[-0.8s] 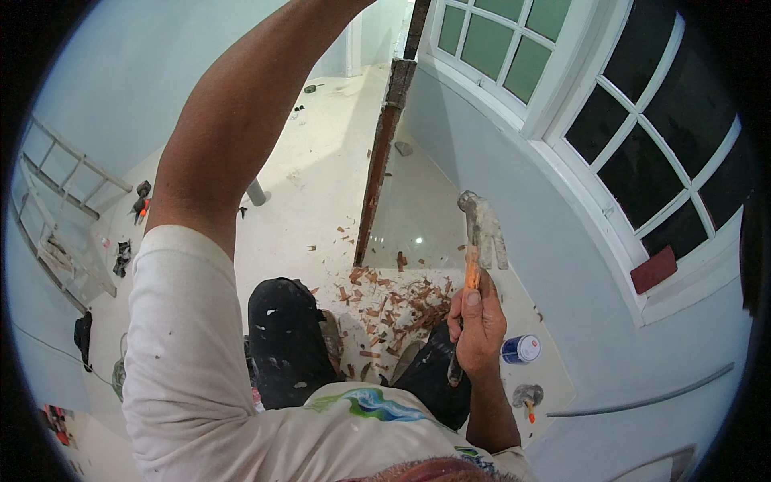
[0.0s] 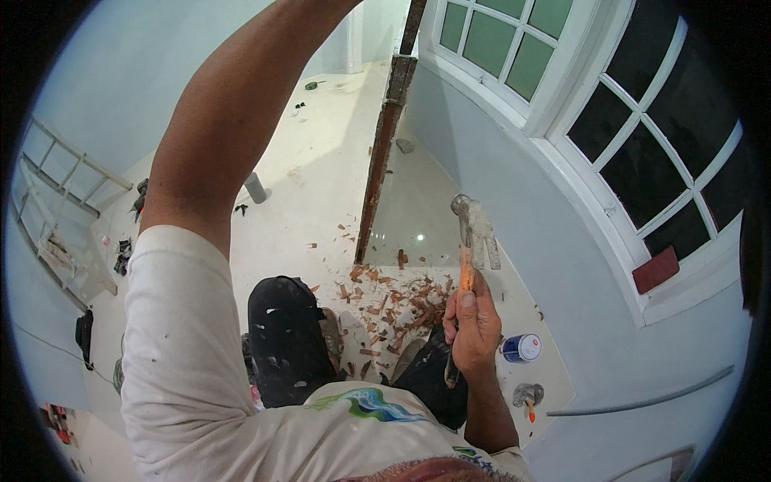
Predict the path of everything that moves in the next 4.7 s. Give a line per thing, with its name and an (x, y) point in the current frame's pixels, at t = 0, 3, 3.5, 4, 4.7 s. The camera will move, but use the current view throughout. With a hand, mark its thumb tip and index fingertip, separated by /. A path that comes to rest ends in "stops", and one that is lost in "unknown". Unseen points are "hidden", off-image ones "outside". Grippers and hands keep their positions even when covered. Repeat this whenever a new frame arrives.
claw hammer with orange and black handle: (465, 287) hidden hidden hidden (684, 115)

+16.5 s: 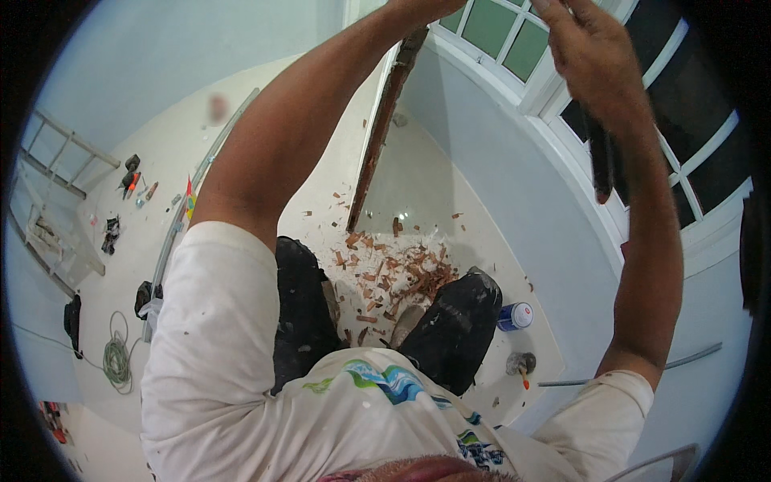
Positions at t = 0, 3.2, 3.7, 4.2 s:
claw hammer with orange and black handle: (595, 120) hidden (607, 88) (639, 84)

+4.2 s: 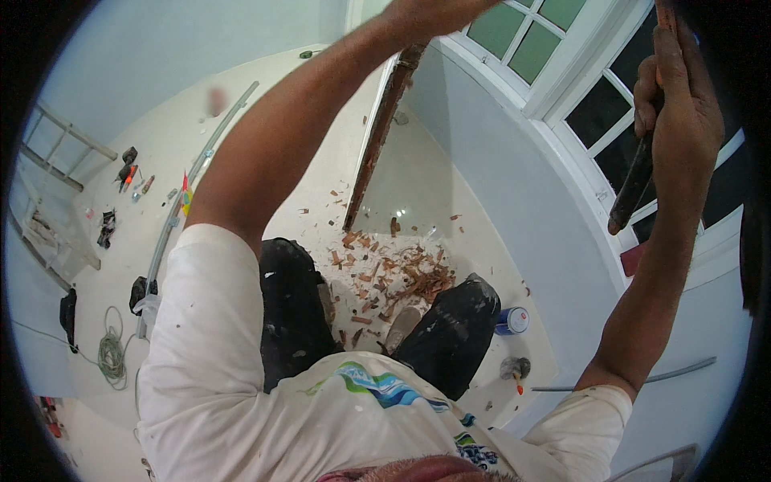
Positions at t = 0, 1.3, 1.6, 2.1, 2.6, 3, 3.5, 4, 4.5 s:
claw hammer with orange and black handle: (657, 102) (647, 161) (639, 156) (665, 115) (665, 151) (662, 183) (455, 236) (398, 240) (375, 254)
wood-handled chisel: hidden hidden hidden hidden hidden (508, 108) (421, 166) (388, 172) (380, 147)
left hand: outside outside outside outside outside (521, 115)/(519, 108) (427, 165)/(450, 147) (393, 142)/(398, 147) (386, 130)/(389, 146)
right hand: (662, 43)/(647, 21) (673, 73)/(665, 64) (624, 22)/outside unknown

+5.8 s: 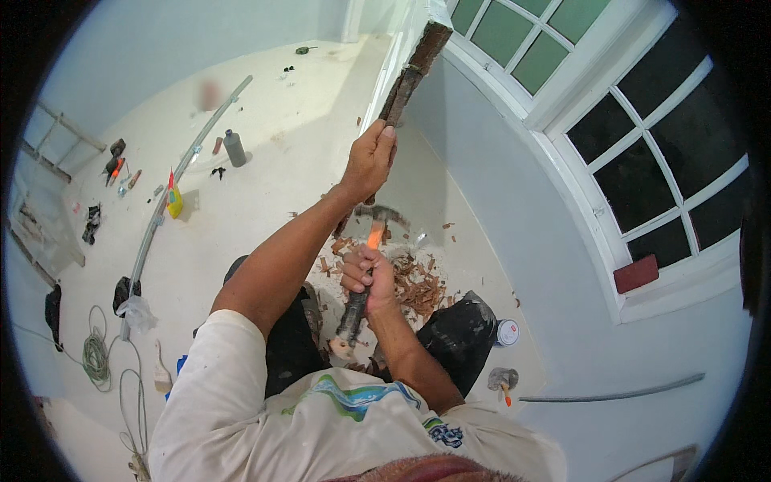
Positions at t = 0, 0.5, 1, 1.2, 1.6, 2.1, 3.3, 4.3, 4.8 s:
claw hammer with orange and black handle: (367, 263) (414, 301) (505, 298) (513, 290) (571, 275) (622, 287) (657, 155) (641, 140) (575, 250)
wood-handled chisel: (382, 142) (439, 167) (465, 169) (480, 161) (499, 143) (522, 92) (520, 37) (526, 41) (501, 146)
left hand: (392, 128)/(394, 145) (443, 145)/(453, 165) (457, 131)/(478, 156) (470, 127)/(493, 158) (512, 176)/(512, 159) (584, 124)/(560, 103) (592, 38)/(556, 21) (589, 46)/(557, 31) (525, 179)/(522, 161)
right hand: (364, 248)/(372, 263) (425, 267)/(422, 282) (502, 270)/(509, 286) (509, 253)/(523, 274) (557, 236)/(579, 257) (669, 266)/(639, 249) (673, 110)/(650, 138) (647, 102)/(631, 128) (594, 215)/(571, 226)

